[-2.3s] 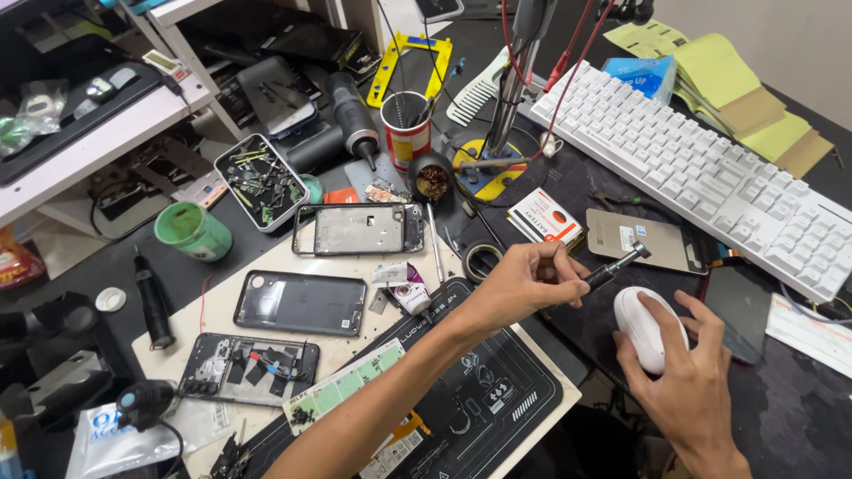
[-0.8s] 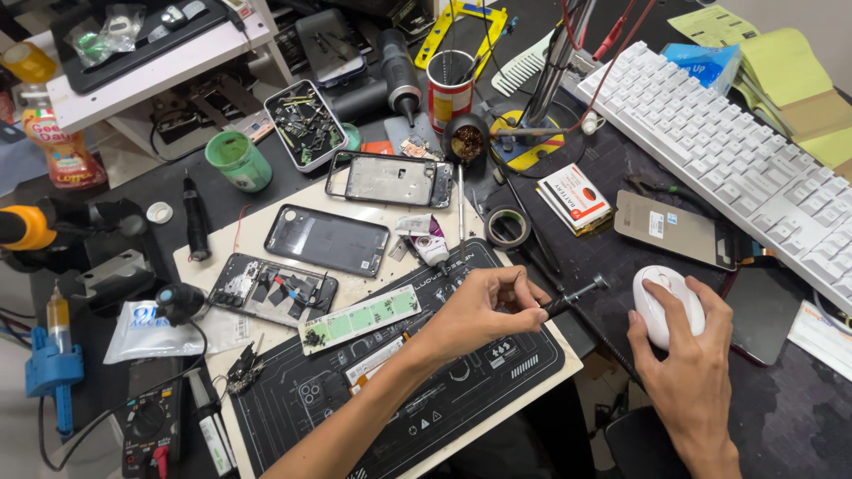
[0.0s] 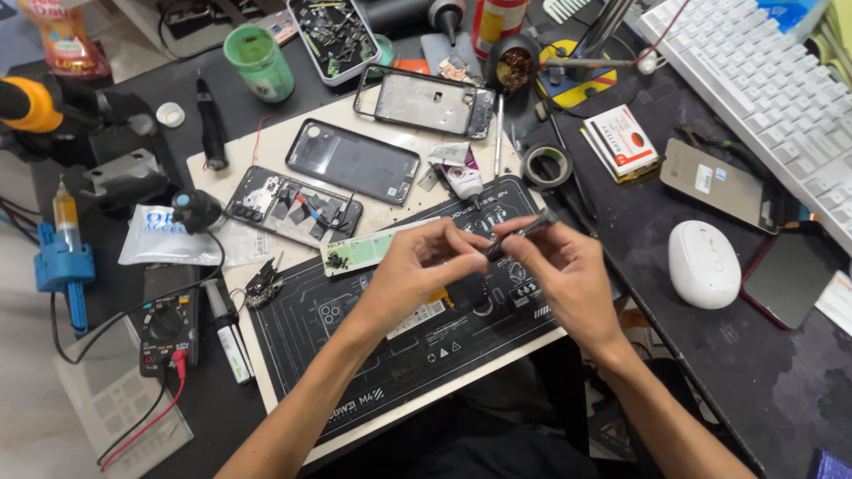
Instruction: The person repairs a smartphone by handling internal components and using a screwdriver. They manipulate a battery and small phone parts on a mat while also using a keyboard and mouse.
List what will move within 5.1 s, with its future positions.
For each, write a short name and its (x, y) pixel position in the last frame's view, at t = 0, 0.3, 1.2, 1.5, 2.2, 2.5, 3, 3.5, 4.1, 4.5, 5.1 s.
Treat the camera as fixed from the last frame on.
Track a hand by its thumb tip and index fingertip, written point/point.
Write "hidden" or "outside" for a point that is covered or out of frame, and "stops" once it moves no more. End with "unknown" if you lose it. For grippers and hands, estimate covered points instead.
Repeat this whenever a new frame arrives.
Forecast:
black precision screwdriver: (513, 238) (514, 223) (484, 245) (407, 265) (361, 305) (359, 310) (356, 311) (358, 317) (348, 312) (353, 312) (351, 321)
left hand: (476, 259)/(471, 261) (435, 251)/(440, 247) (417, 266)/(429, 260) (363, 291)/(360, 249) (353, 313)/(342, 296) (355, 312)/(343, 298) (355, 314)/(343, 297) (356, 313)/(345, 296) (356, 313)/(342, 297) (354, 314)/(343, 295) (360, 280)/(349, 277)
right hand: (511, 244)/(501, 230) (515, 231)/(514, 208) (469, 249)/(488, 239) (410, 283)/(397, 252) (372, 320)/(366, 295) (371, 324)/(362, 301) (347, 327)/(355, 299) (347, 330)/(358, 309) (351, 334)/(353, 309) (362, 320)/(353, 308) (363, 339)/(355, 324)

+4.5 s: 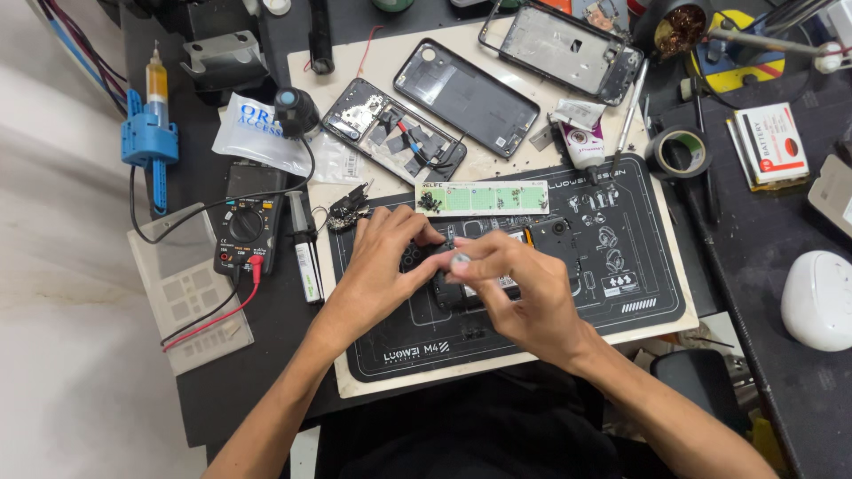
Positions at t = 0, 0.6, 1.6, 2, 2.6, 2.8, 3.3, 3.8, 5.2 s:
black precision screwdriver: (454, 265) (455, 274) (619, 158) (624, 158) (611, 169) (602, 173) (586, 180) (474, 228) (457, 223)
left hand: (441, 266)/(433, 243) (456, 233)/(445, 226) (530, 214)/(548, 193) (555, 198)/(541, 197) (528, 192)/(524, 188) (523, 196)/(519, 192) (513, 203)/(508, 201) (426, 243)/(432, 226) (415, 277)/(438, 247)
right hand: (459, 275)/(458, 261) (460, 295)/(461, 278) (619, 163)/(648, 142) (631, 164)/(671, 144) (630, 169)/(668, 150) (621, 174)/(662, 152) (601, 172)/(649, 160) (486, 240)/(494, 217) (464, 231)/(466, 221)

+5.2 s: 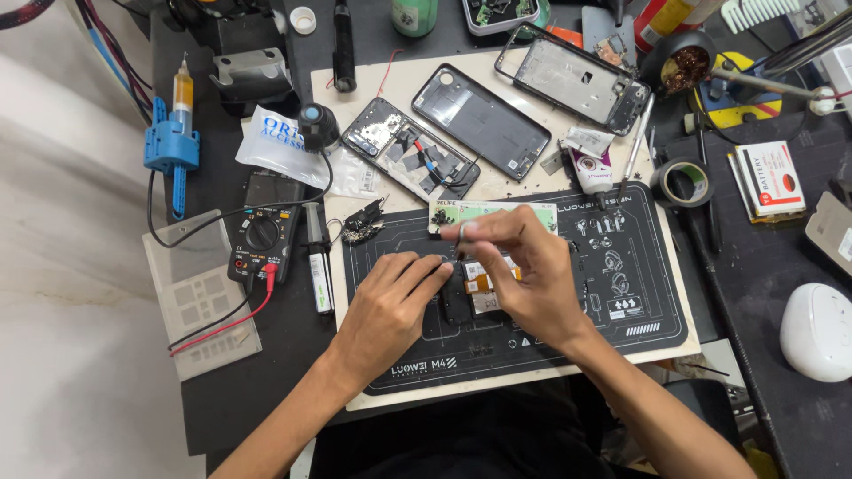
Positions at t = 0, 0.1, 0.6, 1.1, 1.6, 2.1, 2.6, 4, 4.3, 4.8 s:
black precision screwdriver: (465, 242) (469, 249) (456, 248) (459, 240) (463, 251) (462, 260) (619, 184) (622, 195) (631, 193) (640, 201)
opened smartphone with orange-taped battery: (503, 282) (504, 284) (498, 285) (502, 285) (501, 284) (505, 284) (526, 276) (549, 277) stops
left hand: (419, 294)/(444, 265) (419, 294)/(443, 266) (420, 300)/(444, 269) (422, 299)/(445, 270) (473, 346)/(446, 271) (463, 332)/(448, 273) (476, 320)/(459, 274) (547, 221)/(546, 216) (543, 224)/(554, 217) (557, 224)/(548, 217)
right hand: (471, 251)/(474, 241) (462, 252)/(476, 238) (455, 266)/(467, 236) (460, 273)/(473, 234) (462, 274)/(474, 237) (455, 276)/(465, 241) (601, 201)/(623, 174) (608, 211)/(630, 187) (612, 212)/(633, 188) (621, 219)/(648, 193)

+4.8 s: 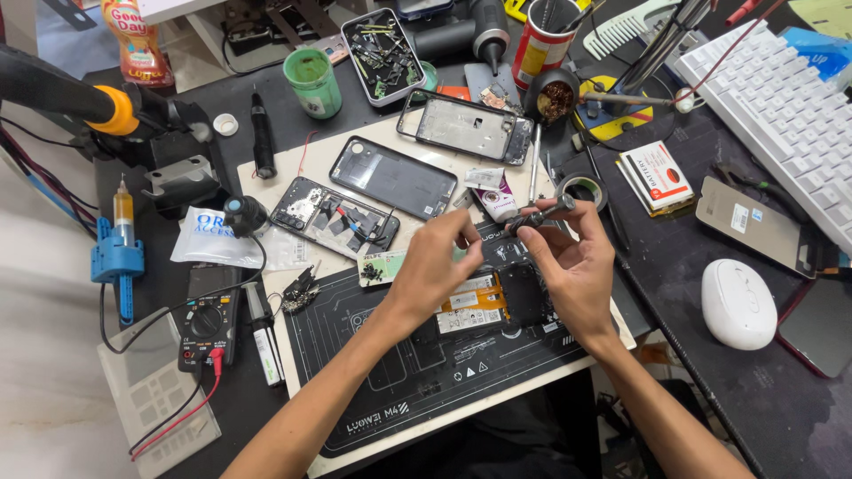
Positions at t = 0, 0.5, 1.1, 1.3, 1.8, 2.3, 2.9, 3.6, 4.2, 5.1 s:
black precision screwdriver: (537, 216) (552, 216) (563, 215) (565, 217) (541, 238) (446, 321) (453, 327) (440, 328) (452, 332) (451, 328)
left hand: (479, 248)/(469, 244) (490, 240)/(487, 234) (491, 241)/(486, 235) (491, 242)/(486, 236) (473, 253)/(476, 233) (381, 336)/(411, 319) (389, 341)/(414, 321) (387, 344)/(416, 321) (391, 341)/(418, 322) (413, 321)/(424, 300)
right hand: (525, 234)/(541, 207) (540, 230)/(560, 203) (546, 231)/(566, 206) (546, 235)/(568, 210) (525, 259)/(558, 220) (448, 345)/(454, 316) (438, 354)/(457, 319) (437, 343)/(443, 319) (436, 348)/(453, 325) (455, 333)/(461, 315)

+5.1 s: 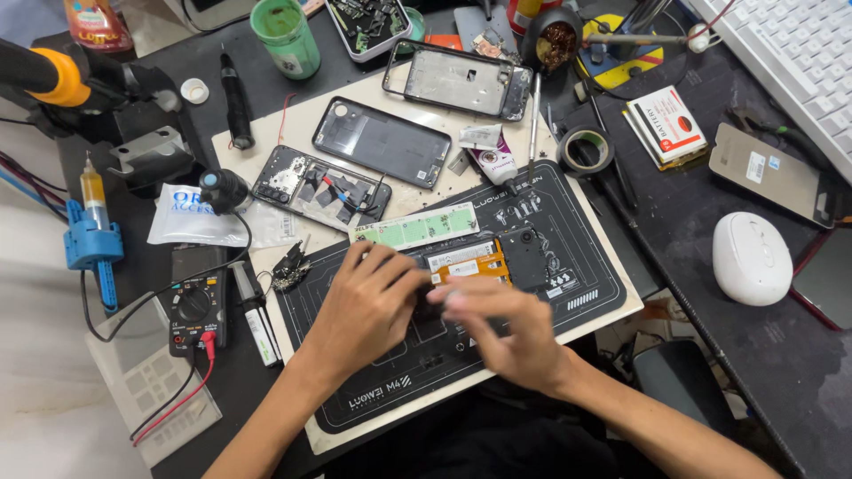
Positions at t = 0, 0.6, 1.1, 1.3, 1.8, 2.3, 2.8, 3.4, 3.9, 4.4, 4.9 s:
black precision screwdriver: (450, 306) (571, 203) (571, 202) (581, 201) (591, 204) (587, 209) (529, 241) (524, 230) (537, 235) (525, 240) (521, 242)
left hand: (410, 299)/(420, 276) (454, 236)/(467, 227) (481, 230)/(475, 223) (501, 233)/(486, 233) (509, 224)/(507, 239) (511, 222)/(507, 237) (496, 204)/(509, 201) (493, 234)/(509, 215) (528, 282)/(522, 230) (524, 268)/(510, 242) (521, 268)/(517, 241)
right hand: (454, 311)/(460, 292) (581, 205)/(611, 186) (580, 204)/(610, 183) (595, 200)/(623, 181) (614, 204)/(653, 188) (605, 201)/(651, 197) (536, 252)/(542, 236) (530, 248)/(543, 231) (528, 251)/(550, 232) (530, 262)/(541, 246) (538, 262)/(539, 251)

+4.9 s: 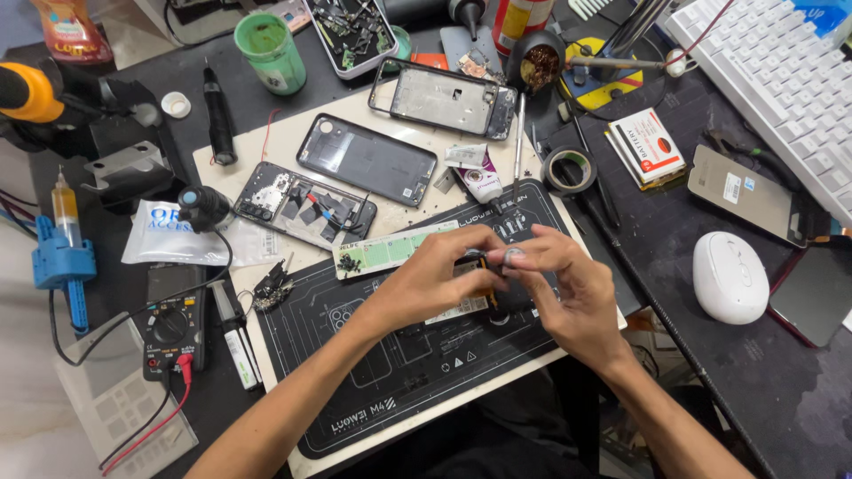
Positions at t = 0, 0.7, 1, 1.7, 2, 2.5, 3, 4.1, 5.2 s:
black precision screwdriver: (503, 261) (508, 261) (511, 239) (547, 223) (549, 223) (547, 227) (550, 222) stops
left hand: (504, 287)/(500, 259) (474, 294)/(464, 255) (432, 230)/(437, 222) (437, 249)/(446, 238) (442, 254)/(454, 240) (436, 249)/(454, 231) (438, 247)/(454, 233) (440, 255)/(459, 235) (436, 249)/(445, 239)
right hand: (521, 280)/(521, 270) (519, 272)/(525, 259) (507, 271)/(528, 225) (535, 243)/(577, 199) (533, 244)/(576, 200) (535, 245)/(576, 200) (536, 244)/(580, 200) stops

